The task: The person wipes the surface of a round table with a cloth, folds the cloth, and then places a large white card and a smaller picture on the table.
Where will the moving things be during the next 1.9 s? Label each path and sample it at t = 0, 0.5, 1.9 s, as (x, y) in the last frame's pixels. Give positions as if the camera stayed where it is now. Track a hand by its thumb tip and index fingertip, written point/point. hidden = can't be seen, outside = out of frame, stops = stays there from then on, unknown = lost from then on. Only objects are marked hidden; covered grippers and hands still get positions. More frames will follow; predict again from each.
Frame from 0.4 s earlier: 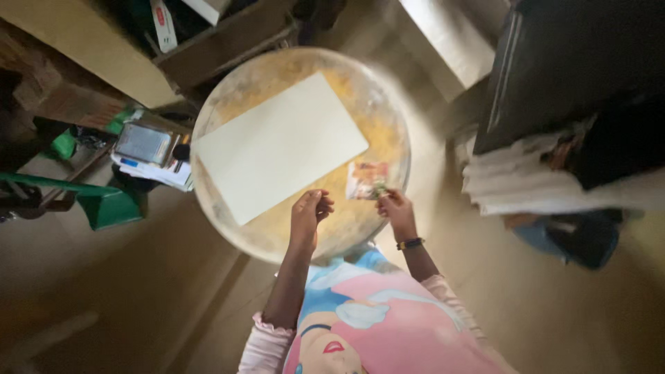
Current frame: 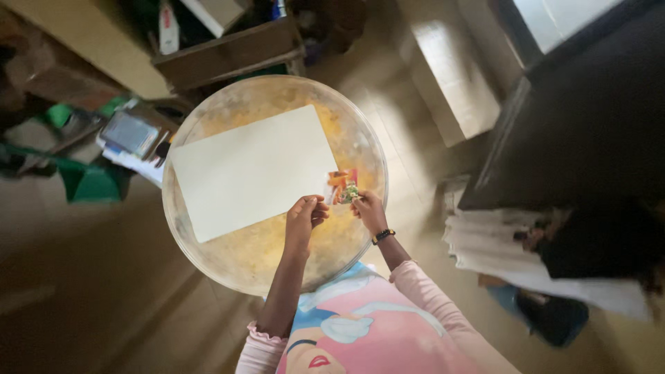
small colorful picture: (342, 187) (334, 178) (314, 213)
left hand: (313, 201)/(322, 202) (314, 209)/(321, 208) (272, 292)/(279, 284)
right hand: (354, 199)/(353, 194) (350, 195)/(352, 182) (299, 264)/(290, 255)

